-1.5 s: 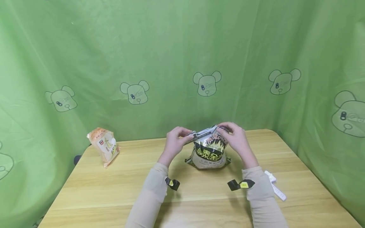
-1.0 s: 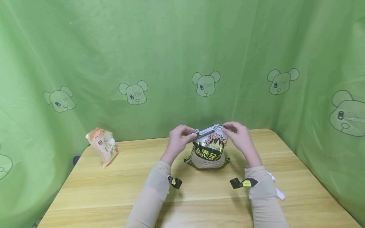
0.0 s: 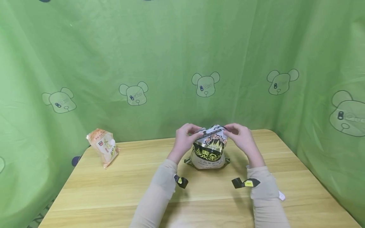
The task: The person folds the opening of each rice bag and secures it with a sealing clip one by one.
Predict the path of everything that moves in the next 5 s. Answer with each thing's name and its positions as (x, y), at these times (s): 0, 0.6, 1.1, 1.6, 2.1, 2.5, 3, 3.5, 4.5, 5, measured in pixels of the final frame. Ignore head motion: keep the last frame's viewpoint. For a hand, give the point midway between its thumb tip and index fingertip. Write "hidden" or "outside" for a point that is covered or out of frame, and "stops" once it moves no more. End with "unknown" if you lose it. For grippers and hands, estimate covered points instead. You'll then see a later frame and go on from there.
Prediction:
left hand: (211, 131) (215, 130) (215, 129) (210, 129) (203, 132) (197, 135) (188, 139) (180, 141) (156, 142) (142, 141)

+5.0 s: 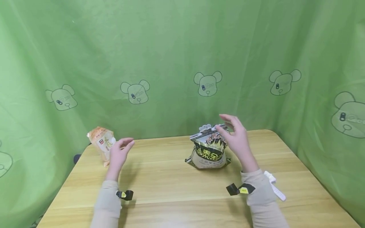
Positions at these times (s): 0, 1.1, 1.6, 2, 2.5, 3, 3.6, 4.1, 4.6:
left hand: (143, 139) (117, 139) (109, 140) (103, 141) (102, 141) (107, 136) (106, 137) (108, 137) (107, 140)
right hand: (227, 120) (199, 132) (182, 141) (172, 152) (164, 162) (157, 165) (151, 162) (149, 159) (145, 151)

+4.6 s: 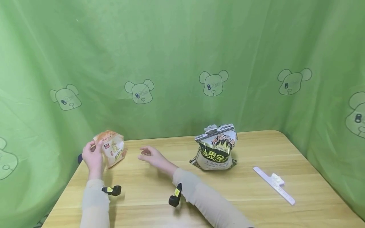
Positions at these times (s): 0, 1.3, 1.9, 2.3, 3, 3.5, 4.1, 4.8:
small orange and white rice bag: (112, 149) (118, 153) (123, 153) (129, 154) (140, 156) (151, 157) (164, 159) (173, 163)
left hand: (111, 140) (118, 140) (123, 140) (128, 141) (138, 143) (149, 145) (163, 147) (172, 150)
right hand: (149, 152) (145, 152) (149, 152) (155, 153) (165, 156) (177, 157) (189, 159) (199, 165)

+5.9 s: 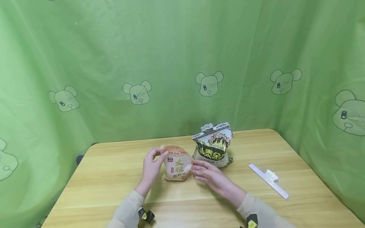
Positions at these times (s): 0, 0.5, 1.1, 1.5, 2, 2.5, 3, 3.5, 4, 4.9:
left hand: (176, 151) (176, 148) (180, 141) (187, 145) (186, 147) (187, 148) (189, 149) (187, 150) stops
right hand: (204, 165) (203, 162) (200, 159) (200, 158) (200, 159) (200, 160) (199, 159) (193, 155) (189, 154) (191, 156)

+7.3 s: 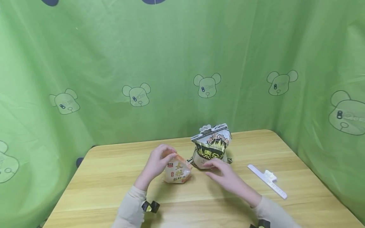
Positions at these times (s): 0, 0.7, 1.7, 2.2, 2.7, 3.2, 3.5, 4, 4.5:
purple sealing clip: (268, 180) (268, 180) (268, 180) (267, 180) (267, 178) (267, 178) (266, 178) (266, 178) (264, 168)
right hand: (213, 168) (240, 165) (269, 166) (273, 172) (275, 174) (274, 173) (274, 173) (272, 169) (270, 163)

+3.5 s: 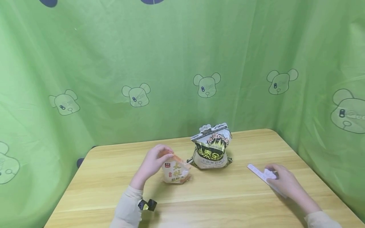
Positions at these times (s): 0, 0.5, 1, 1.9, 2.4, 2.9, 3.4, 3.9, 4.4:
purple sealing clip: (267, 178) (267, 178) (264, 168) (247, 159) (233, 160) (218, 162) (207, 163) (201, 166) (198, 167)
right hand: (274, 172) (272, 169) (271, 163) (256, 155) (244, 158) (230, 161) (219, 163) (213, 166) (209, 166)

